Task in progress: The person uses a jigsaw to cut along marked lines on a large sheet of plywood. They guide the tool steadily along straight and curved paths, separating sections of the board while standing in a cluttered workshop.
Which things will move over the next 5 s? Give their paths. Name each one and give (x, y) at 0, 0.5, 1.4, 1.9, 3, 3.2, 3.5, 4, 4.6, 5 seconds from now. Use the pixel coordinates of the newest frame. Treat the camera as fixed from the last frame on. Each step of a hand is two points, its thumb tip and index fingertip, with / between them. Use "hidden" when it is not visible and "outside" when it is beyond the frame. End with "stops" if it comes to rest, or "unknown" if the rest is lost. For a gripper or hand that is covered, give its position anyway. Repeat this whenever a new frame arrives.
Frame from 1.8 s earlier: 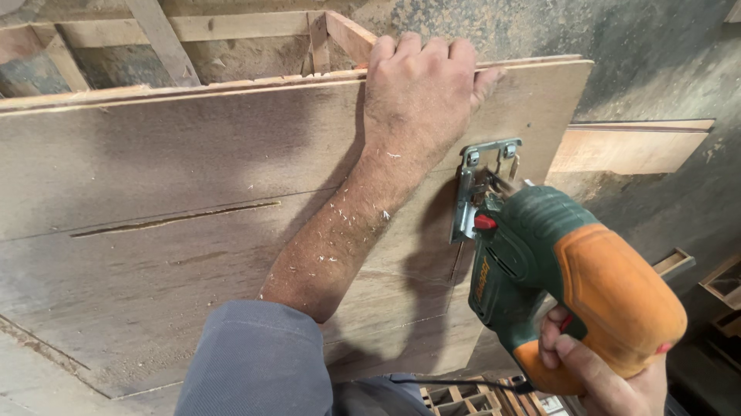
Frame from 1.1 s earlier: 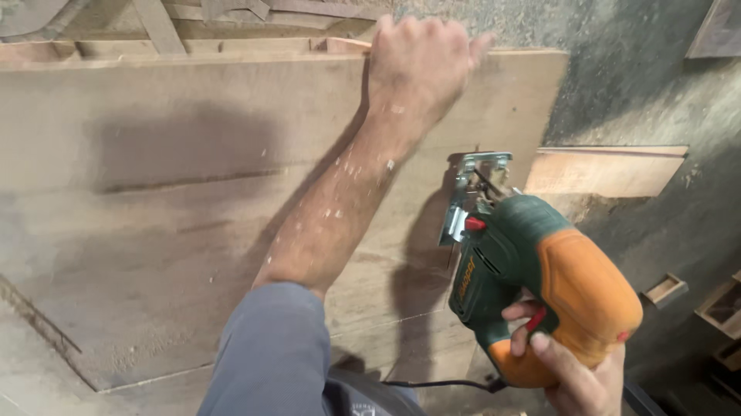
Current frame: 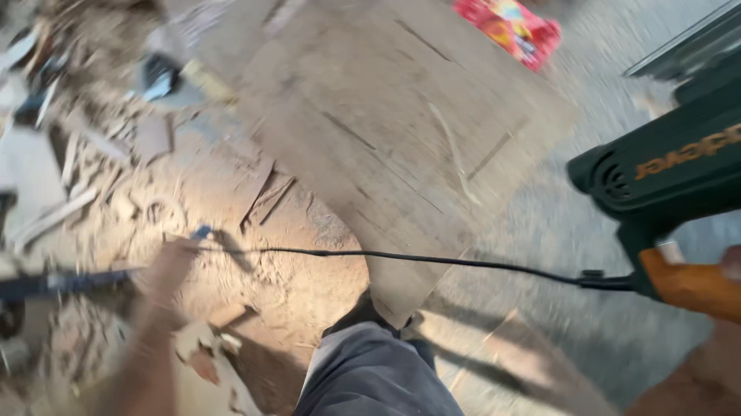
green and orange jigsaw: (677, 179) (584, 110) (590, 68) (569, 74) (560, 70) (556, 80) (540, 90) (546, 59) (542, 55) (542, 53)
large plywood sheet with cut slits: (388, 121) (388, 121) (460, 120) (478, 103) (491, 99) (481, 103) (466, 106) (474, 129) (479, 132) (480, 133)
black power cord: (394, 257) (376, 102) (494, 78) (484, 77) (479, 73) (477, 73) (460, 74) (459, 60) (457, 64) (448, 52)
right hand: (706, 278)/(716, 214) (648, 188)/(621, 145) (675, 29)/(638, 35) (639, 30)/(605, 41) (619, 29)/(591, 41) (609, 43)/(585, 49) (579, 67)/(559, 66) (606, 26)/(590, 30) (606, 17)/(586, 23) (608, 13)/(585, 21)

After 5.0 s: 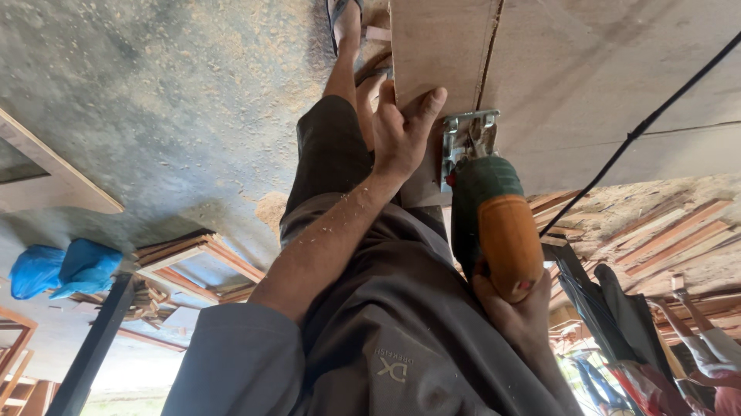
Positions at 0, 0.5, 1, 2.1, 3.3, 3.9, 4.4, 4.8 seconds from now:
green and orange jigsaw: (493, 210) (497, 206) (500, 203) (497, 204) (494, 199) (495, 195) (497, 192) (500, 190)
large plywood sheet with cut slits: (556, 90) (563, 85) (564, 79) (569, 76) (569, 68) (574, 61) stops
black power cord: (632, 135) (630, 131) (633, 126) (628, 124) (627, 118) (634, 111) (645, 106) (648, 100)
left hand: (439, 93)/(418, 90) (441, 95)/(420, 90) (442, 96)/(422, 91) (441, 103)/(423, 99) (434, 108)/(435, 108) (433, 112)/(431, 103) (435, 114)/(434, 110) (437, 117)/(433, 110)
right hand: (477, 281)/(483, 259) (483, 281)/(490, 255) (482, 277)/(490, 254) (478, 274)/(488, 253) (474, 272)/(481, 254) (476, 268)/(482, 249) (478, 262)/(485, 245) (481, 261)/(486, 246)

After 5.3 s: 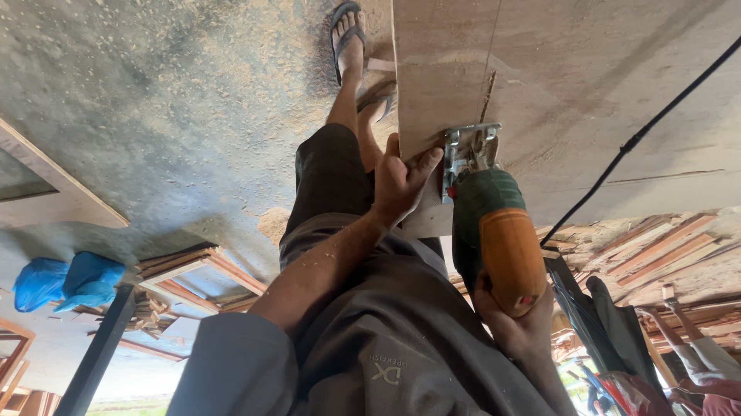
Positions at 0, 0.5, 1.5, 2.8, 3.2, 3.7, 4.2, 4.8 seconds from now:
green and orange jigsaw: (496, 222) (501, 217) (505, 212) (500, 206) (502, 200) (505, 186) (510, 200) (504, 203)
large plywood sheet with cut slits: (562, 104) (562, 105) (567, 98) (566, 98) (569, 95) (582, 84) (579, 81) (571, 82)
black power cord: (626, 148) (628, 144) (632, 134) (633, 123) (636, 119) (633, 112) (640, 114) (636, 117)
left hand: (436, 153)/(426, 139) (433, 151)/(422, 146) (437, 154)/(417, 147) (426, 166)/(440, 158) (432, 164)/(427, 156) (433, 88)/(420, 66) (440, 36)/(437, 46) (440, 42)/(430, 50)
right hand: (477, 291)/(484, 273) (484, 290)/(486, 274) (490, 288)/(491, 272) (484, 284)/(487, 262) (484, 278)/(484, 264) (490, 259)/(491, 240) (491, 279)/(500, 257) (485, 275)/(496, 256)

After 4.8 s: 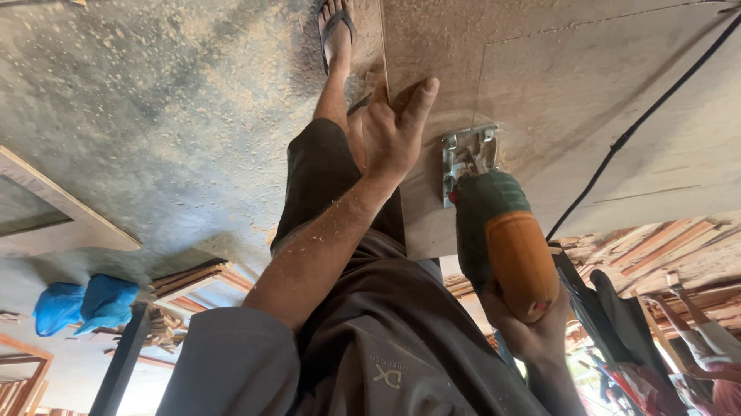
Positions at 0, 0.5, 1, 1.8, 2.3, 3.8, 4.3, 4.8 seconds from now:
green and orange jigsaw: (501, 225) (498, 222) (491, 226) (493, 223) (494, 219) (511, 209) (512, 204) (515, 200)
large plywood sheet with cut slits: (556, 116) (557, 107) (556, 111) (557, 103) (560, 101) (565, 96) (568, 91) (569, 89)
black power cord: (617, 146) (612, 144) (608, 148) (609, 145) (613, 140) (627, 125) stops
left hand: (433, 85)/(424, 87) (429, 87)/(415, 91) (425, 92)/(412, 91) (428, 96)/(413, 98) (425, 98)/(412, 98) (435, 101)/(419, 95) stops
right hand: (487, 293)/(497, 274) (485, 292)/(490, 279) (477, 293)/(484, 279) (479, 291)/(489, 272) (480, 290)/(485, 273) (495, 283)/(499, 262) stops

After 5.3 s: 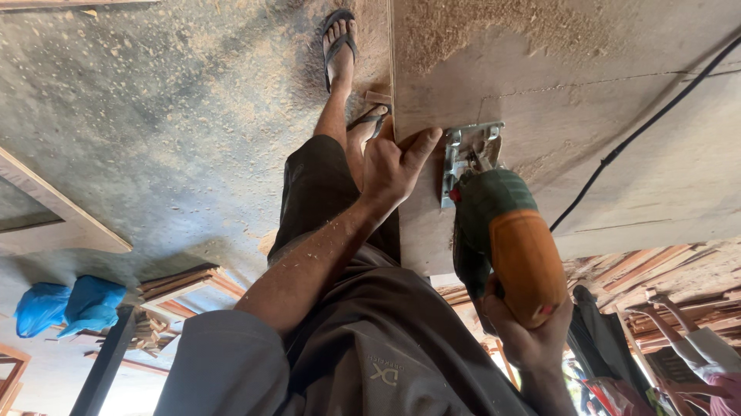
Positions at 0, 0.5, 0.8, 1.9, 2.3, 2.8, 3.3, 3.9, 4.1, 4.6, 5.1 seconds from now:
green and orange jigsaw: (506, 225) (506, 222) (509, 222) (510, 221) (511, 220) (511, 216) (513, 212) (515, 208) (516, 205) (517, 201) (518, 197)
large plywood sheet with cut slits: (562, 127) (562, 125) (564, 124) (567, 121) (571, 121) (573, 117) (574, 115) (571, 114) (572, 112) (575, 109) (578, 106)
black power cord: (607, 161) (608, 158) (612, 155) (615, 155) (616, 154) (619, 151) (618, 147) (621, 144) (624, 141) (636, 135) (663, 124)
left hand: (435, 134)/(421, 123) (436, 136)/(423, 121) (436, 137)/(424, 129) (446, 56)/(419, 56) (444, 58)/(420, 57) (444, 58)/(418, 56) (443, 61)/(418, 59) stops
right hand: (490, 300)/(491, 280) (491, 298)/(493, 280) (495, 297)/(494, 278) (496, 300)/(496, 282) (494, 299)/(494, 281) (494, 295)/(494, 279) (497, 292)/(495, 275) (497, 289)/(498, 268) (499, 288)/(501, 267) (502, 285)/(502, 264) (503, 281)/(504, 257)

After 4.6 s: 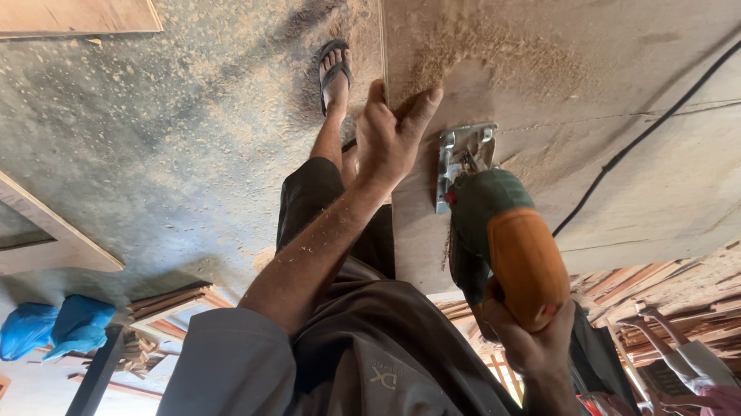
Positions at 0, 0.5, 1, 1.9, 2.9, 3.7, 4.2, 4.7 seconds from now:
green and orange jigsaw: (504, 225) (504, 221) (497, 217) (511, 337) (310, 243) (216, 206) (212, 128) (348, 97)
large plywood sheet with cut slits: (556, 136) (558, 134) (563, 131) (595, 128) (531, 87) (586, 69) (499, 124) (504, 152)
black power cord: (608, 166) (631, 158) (634, 154) (603, 177) hidden outside outside (706, 9)
left hand: (432, 97)/(411, 92) (432, 97)/(408, 95) (429, 91)/(410, 92) (488, 9)/outside outside outside (723, 93)/outside (598, 162)/(631, 191)
right hand: (491, 305)/(491, 284) (492, 302)/(492, 278) (484, 302)/(482, 279) (460, 381)/(483, 344) (270, 256)/(292, 245) (165, 210)/(201, 206) (167, 75)/(189, 93) (377, 19)/(349, 49)

